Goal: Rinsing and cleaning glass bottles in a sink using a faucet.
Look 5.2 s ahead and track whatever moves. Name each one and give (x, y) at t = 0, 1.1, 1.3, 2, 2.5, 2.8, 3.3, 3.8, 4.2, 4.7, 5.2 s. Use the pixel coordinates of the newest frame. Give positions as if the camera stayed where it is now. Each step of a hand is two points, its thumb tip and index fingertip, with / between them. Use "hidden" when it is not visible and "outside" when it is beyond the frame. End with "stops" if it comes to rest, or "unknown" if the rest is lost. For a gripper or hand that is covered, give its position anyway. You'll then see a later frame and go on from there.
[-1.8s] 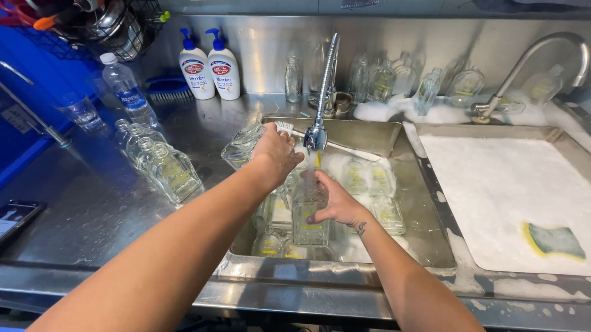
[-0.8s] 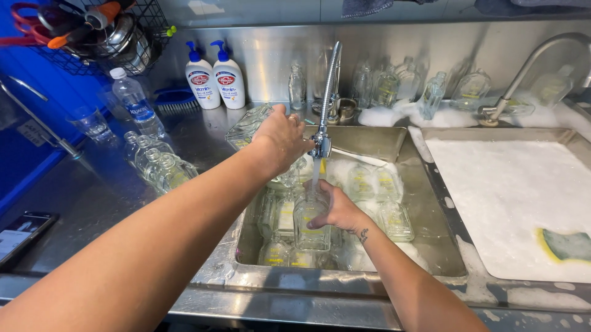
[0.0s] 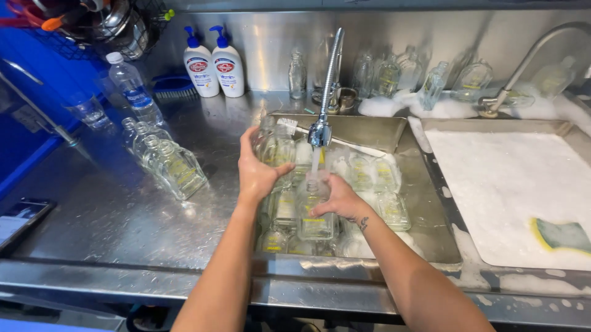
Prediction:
pair of clear glass bottles with yellow print: (275, 150) (262, 161) (261, 160) (266, 159) (267, 160) (267, 160) (268, 161) (268, 161) (270, 154) (331, 149) (272, 163)
left hand: (294, 167)/(257, 125) (278, 161)/(239, 142) (274, 162)/(237, 143) (282, 163)/(244, 140) (283, 162)/(245, 139) (285, 164)/(247, 138) (288, 164)/(249, 138) (288, 164)/(249, 138) (288, 171)/(253, 123) (338, 174)/(339, 123) (291, 171)/(255, 138)
right hand: (312, 216)/(311, 182) (317, 222)/(310, 181) (317, 221)/(309, 182) (317, 219)/(309, 181) (311, 216)/(309, 182) (307, 206)/(316, 172) (309, 207)/(315, 174) (310, 207)/(317, 172) (313, 208)/(320, 172) (315, 205)/(323, 174) (308, 202)/(322, 174)

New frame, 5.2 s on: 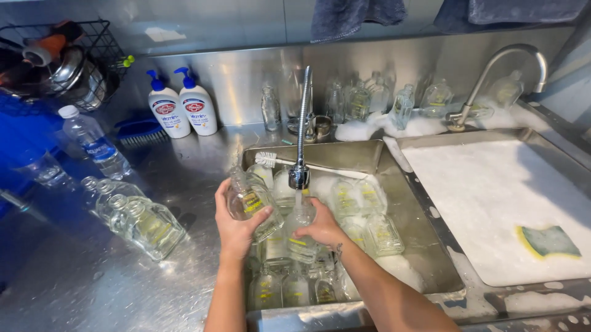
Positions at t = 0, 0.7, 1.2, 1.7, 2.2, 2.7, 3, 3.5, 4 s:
pair of clear glass bottles with yellow print: (303, 234) (300, 233) (301, 232) (302, 233) (300, 233) (301, 230) (301, 230) (300, 231) (298, 220)
left hand: (274, 210)/(232, 179) (274, 214)/(230, 185) (278, 218)/(241, 184) (273, 212)/(234, 185) (274, 210)/(234, 185) (276, 211)/(238, 184) (276, 211)/(238, 184) (275, 212)/(236, 185) (251, 199)/(216, 187)
right hand: (295, 237)/(306, 204) (290, 241)/(301, 203) (293, 236)/(303, 201) (291, 237)/(302, 202) (290, 237)/(303, 201) (289, 235)/(307, 199) (287, 235)/(307, 202) (290, 233)/(304, 203) (299, 200)/(315, 196)

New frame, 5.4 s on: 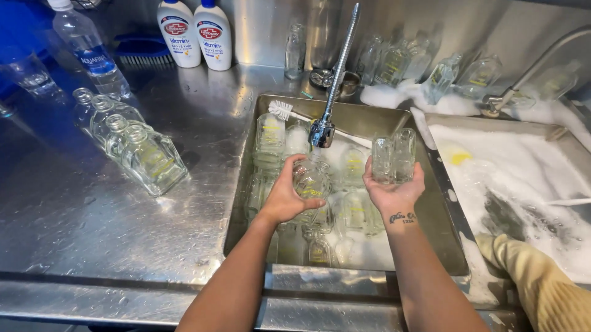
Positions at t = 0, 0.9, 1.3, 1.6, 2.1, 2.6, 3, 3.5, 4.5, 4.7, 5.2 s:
pair of clear glass bottles with yellow print: (393, 158) (391, 157) (394, 153) (409, 155) (423, 154) (417, 157) (409, 158) (409, 152) (405, 159) (404, 160) (401, 166)
left hand: (325, 203)/(306, 155) (323, 204)/(304, 156) (321, 204)/(304, 156) (321, 200)/(305, 158) (322, 206)/(305, 158) (321, 203)/(304, 158) (314, 201)/(293, 165) stops
right hand: (416, 164)/(394, 165) (420, 158)/(394, 163) (423, 157)/(395, 165) (439, 163)/(417, 156) (438, 160)/(414, 148) (437, 161)/(407, 147) (441, 159)/(413, 153) (445, 154)/(414, 148) (443, 154)/(411, 157) (438, 153)/(408, 159) (428, 163)/(407, 150)

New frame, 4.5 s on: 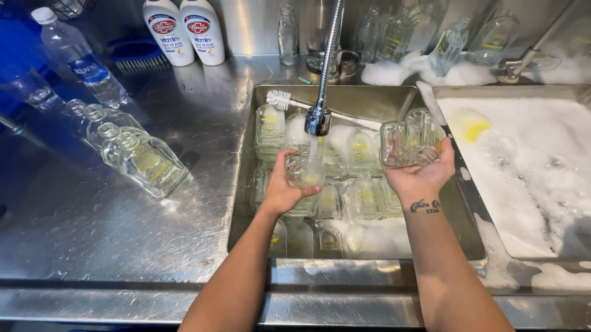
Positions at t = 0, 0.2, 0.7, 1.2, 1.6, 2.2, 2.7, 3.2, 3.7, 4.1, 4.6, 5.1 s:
pair of clear glass bottles with yellow print: (306, 172) (305, 170) (307, 171) (313, 174) (299, 178) (281, 170) (270, 170) (268, 164) (263, 164) (258, 163) (259, 166) (262, 150)
pair of clear glass bottles with yellow print: (409, 141) (407, 142) (404, 149) (393, 152) (390, 153) (385, 156) (386, 151) (385, 149) (380, 153) (379, 153) stops
left hand: (321, 190)/(297, 153) (321, 189)/(296, 151) (320, 185)/(294, 155) (325, 187)/(300, 158) (316, 195)/(337, 176) (310, 189)/(314, 180) (304, 196)/(304, 184) (305, 193)/(300, 179) (293, 188)/(291, 178) (289, 189)/(291, 180) (287, 193)/(291, 186) (301, 182)/(298, 170)
right hand: (448, 132)/(416, 138) (443, 132)/(413, 140) (434, 143)/(411, 131) (419, 143)/(396, 134) (421, 144)/(395, 136) (412, 140)/(394, 150) (406, 125)/(396, 143) (408, 124)/(397, 142) (401, 135)/(394, 145) (399, 135)/(395, 149) (393, 134)/(395, 147) (392, 137)/(395, 148)

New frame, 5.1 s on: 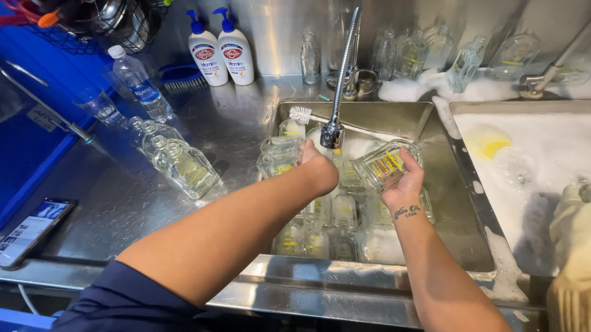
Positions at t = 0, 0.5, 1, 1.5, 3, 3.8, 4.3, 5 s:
pair of clear glass bottles with yellow print: (282, 159) (287, 155) (294, 166) (211, 218) (123, 168) stops
pair of clear glass bottles with yellow print: (386, 165) (384, 166) (385, 168) (383, 170) (331, 173) (328, 168) stops
left hand: (314, 188)/(313, 177) (326, 179)/(316, 178) (316, 191)/(318, 186) (225, 248)/(215, 196) (348, 197)/(324, 170) (344, 180)/(318, 162) stops
right hand: (402, 148)/(407, 159) (399, 148)/(405, 161) (397, 147)/(402, 162) (394, 154)/(398, 159) (362, 148)/(340, 150) (328, 169)/(324, 153) (321, 148)/(337, 157) (313, 167)/(320, 144)

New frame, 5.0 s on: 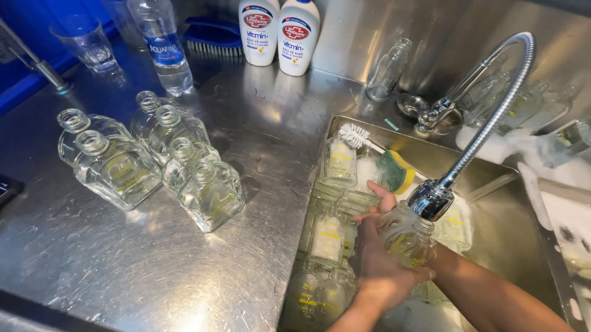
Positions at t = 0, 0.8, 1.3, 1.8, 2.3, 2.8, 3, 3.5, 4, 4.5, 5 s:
pair of clear glass bottles with yellow print: (406, 240) (412, 241) (411, 243) (399, 268) (392, 271) (392, 273) (394, 271) (393, 261) (384, 247) stops
pair of foamy clear glass bottles: (366, 175) (367, 175) (379, 187) (462, 233) (491, 242) (487, 244) (487, 245) stops
left hand: (434, 271)/(385, 221) (438, 275)/(390, 216) (437, 279)/(396, 220) (420, 311)/(388, 247) (414, 316)/(384, 246) (412, 318)/(382, 249) (413, 314)/(385, 247) (413, 302)/(380, 237) (404, 290)/(367, 229) stops
right hand: (363, 211)/(374, 183) (357, 182)/(372, 183) (387, 186)/(381, 215) (492, 250)/(470, 245) (517, 257)/(493, 243) (517, 250)/(499, 236) (525, 252)/(500, 238) (561, 256)/(505, 232) (546, 253)/(502, 230) (553, 256)/(501, 235) (541, 252)/(499, 234)

